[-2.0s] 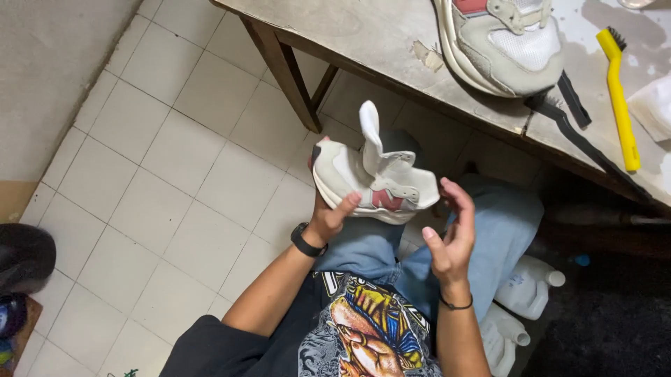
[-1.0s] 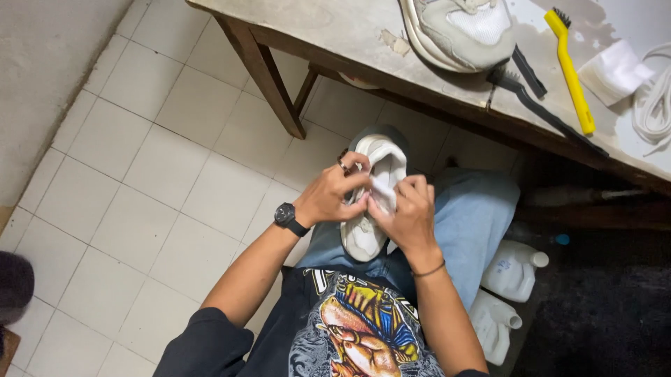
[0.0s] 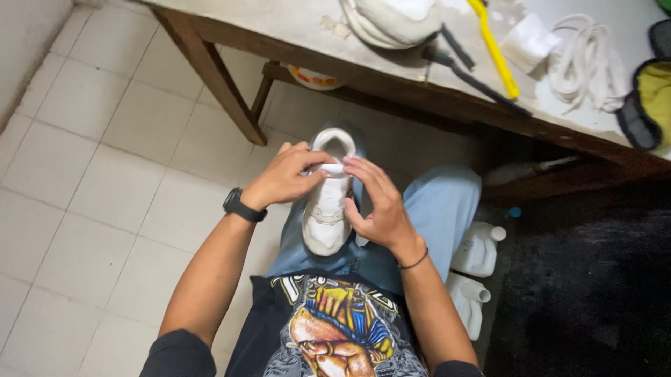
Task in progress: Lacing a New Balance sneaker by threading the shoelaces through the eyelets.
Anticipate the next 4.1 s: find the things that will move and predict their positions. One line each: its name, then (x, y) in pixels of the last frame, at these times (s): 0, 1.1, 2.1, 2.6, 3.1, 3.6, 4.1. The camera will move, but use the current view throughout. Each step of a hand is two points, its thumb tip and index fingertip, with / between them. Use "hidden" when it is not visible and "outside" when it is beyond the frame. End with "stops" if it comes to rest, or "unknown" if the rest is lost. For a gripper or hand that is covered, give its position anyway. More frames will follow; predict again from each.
flat white shoelace: (585, 63) (457, 158) (457, 172) (423, 159) (412, 157) (493, 185) (517, 173)
flat white shoelace: (585, 63) (463, 162) (463, 179) (480, 190) (534, 193) (505, 175) (603, 178)
left hand: (328, 177)/(333, 170) (439, 154)/(428, 165) (421, 155)/(425, 159) (346, 91)/(344, 117) (280, 85)/(284, 114) (437, 205)/(410, 211) (406, 196)/(403, 165)
right hand: (344, 196)/(342, 166) (479, 171)/(455, 177) (458, 181)/(458, 196) (523, 181)/(507, 187) (600, 172)/(567, 201) (542, 160)/(527, 180) outside/(658, 171)

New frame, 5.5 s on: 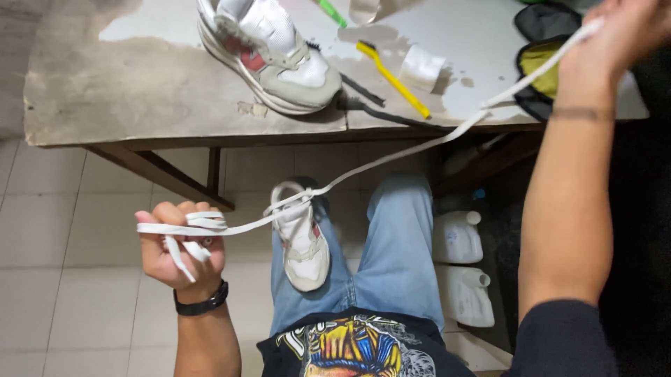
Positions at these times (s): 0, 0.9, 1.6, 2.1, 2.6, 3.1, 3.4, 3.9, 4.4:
flat white shoelace: (236, 226) hidden (298, 206) (322, 201) (323, 200) (354, 224) (340, 227) (362, 218) (376, 218)
flat white shoelace: (514, 89) (368, 220) (497, 118) (483, 147) stops
right hand: outside/(624, 31) (365, 203)/(378, 214) (482, 22)/outside (404, 201)/(407, 214) (443, 177)/(466, 185) (316, 242)/(327, 251) (345, 237)/(364, 246) (317, 250)/(316, 254) (313, 258)/(317, 264)

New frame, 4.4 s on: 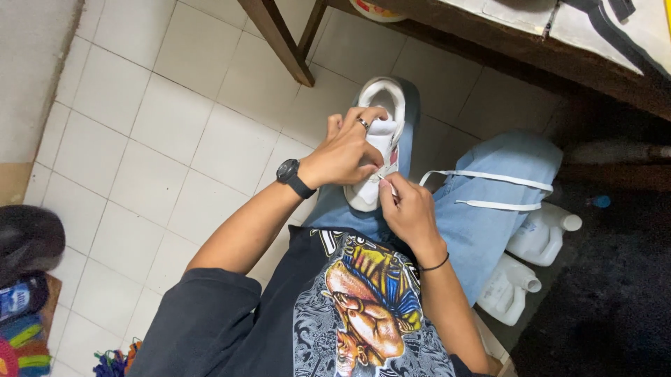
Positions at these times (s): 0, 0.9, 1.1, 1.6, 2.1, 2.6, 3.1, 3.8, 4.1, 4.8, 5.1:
white and grey sneaker: (376, 146) (383, 146) (382, 146) (381, 145) (383, 144) (384, 144) (384, 143) (388, 140) (395, 139) (395, 138) (390, 143)
flat white shoelace: (477, 175) (489, 178) (487, 177) (483, 175) (427, 179) (440, 180) (447, 188) (501, 191) (481, 187) (467, 196) (482, 203)
left hand: (374, 170)/(378, 166) (380, 173)/(385, 172) (378, 172)/(384, 171) (383, 165)/(382, 166) (309, 53)/(318, 52) (383, 164)/(399, 143) (380, 144)/(378, 142) (507, 189)/(495, 192) (439, 199)/(443, 197) (449, 196)/(438, 200) (396, 183)/(389, 196)
right hand: (384, 183)/(384, 191) (392, 185)/(400, 191) (388, 181)/(393, 189) (387, 178)/(394, 187) (383, 175)/(398, 191) (388, 181)/(396, 187) (383, 179)/(392, 185) (399, 185)/(400, 200) (443, 207)/(432, 215) (493, 194)/(488, 216) (619, 226)/(605, 252)

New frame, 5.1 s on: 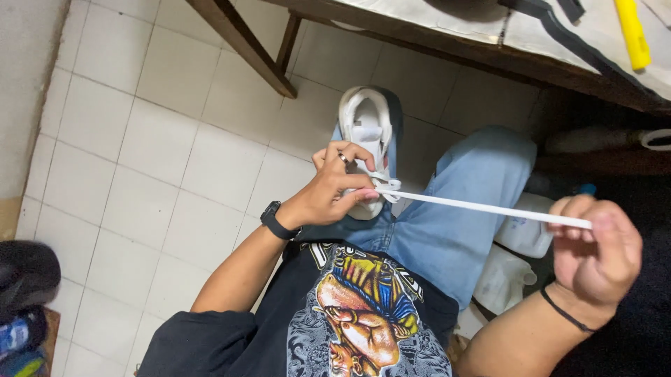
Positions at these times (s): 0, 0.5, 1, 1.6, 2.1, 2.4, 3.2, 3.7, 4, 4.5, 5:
flat white shoelace: (461, 205) (401, 190) (430, 196) (425, 193) (360, 186) (358, 185) (360, 185) (369, 183) (427, 165) (391, 186) (429, 171)
left hand: (376, 192)/(371, 206) (342, 223)/(361, 173) (346, 223)/(370, 173) (354, 216)/(362, 177) (350, 184)/(349, 173) (348, 183)/(347, 174) (352, 186)/(354, 176) (364, 197)/(348, 174) (362, 207)/(344, 180) (371, 225)/(353, 180) (369, 224)/(351, 179)
right hand: (596, 217)/(586, 244) (421, 188)/(424, 174) (374, 193)/(379, 198) (364, 189)/(380, 191) (361, 178)/(353, 172) (356, 179)/(348, 176) (363, 179)/(360, 174) (384, 149)/(393, 150) (549, 149)/(551, 140) (390, 178)/(399, 185) (487, 150)/(490, 142)

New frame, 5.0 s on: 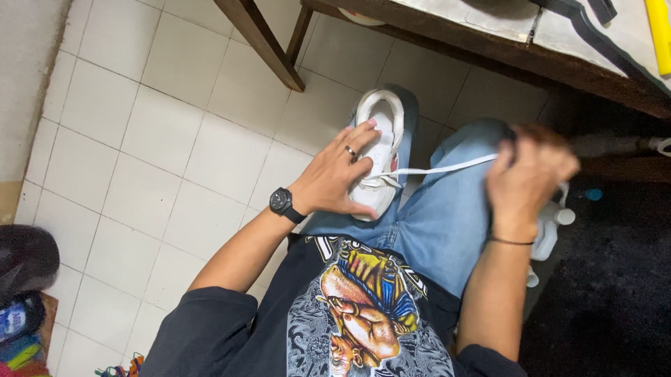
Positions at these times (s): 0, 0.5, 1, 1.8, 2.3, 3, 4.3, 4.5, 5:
flat white shoelace: (440, 170) (425, 192) (423, 172) (421, 149) (417, 140) (408, 156) (442, 151) (436, 154) (429, 141)
left hand: (379, 219)/(363, 174) (374, 205)/(378, 161) (362, 168)/(358, 181) (388, 148)/(394, 157) (395, 141)/(410, 143) (393, 152)/(406, 159) (424, 149)/(412, 163) (422, 156)/(411, 168) (397, 151)/(387, 161)
right hand: (501, 150)/(504, 142) (427, 198)/(430, 201) (485, 166)/(498, 191) (455, 143)/(471, 170) (445, 134)/(443, 155) (421, 161)/(416, 100) (464, 158)/(475, 127) (448, 150)/(445, 166) (410, 170)/(417, 167)

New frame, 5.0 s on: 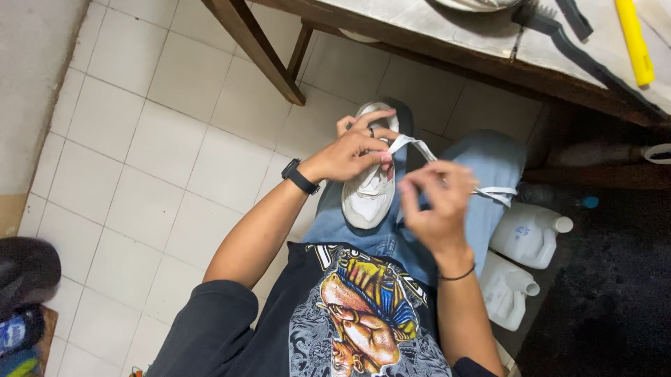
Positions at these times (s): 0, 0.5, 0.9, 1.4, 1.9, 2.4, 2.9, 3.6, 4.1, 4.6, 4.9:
flat white shoelace: (424, 150) (439, 164) (440, 163) (439, 161) (441, 169) (446, 208) (460, 193) (409, 204) (405, 201) (457, 214) (430, 209)
left hand: (392, 159)/(383, 169) (400, 152)/(392, 165) (401, 149)/(392, 162) (391, 126)/(390, 143) (397, 150)/(405, 163) (358, 191)/(356, 175) (364, 196)/(356, 182) (381, 195)/(371, 188) (387, 213)/(369, 206) (356, 199)/(347, 204) (372, 180)/(381, 179)
right hand: (405, 178)/(412, 174) (370, 198)/(374, 197) (364, 206)/(377, 204) (362, 203)/(384, 190) (368, 195)/(386, 172) (513, 220)/(508, 239) (369, 182)/(382, 183) (428, 196)/(431, 217) (426, 194)/(427, 213) (636, 234)/(634, 216) (477, 188)/(479, 186)

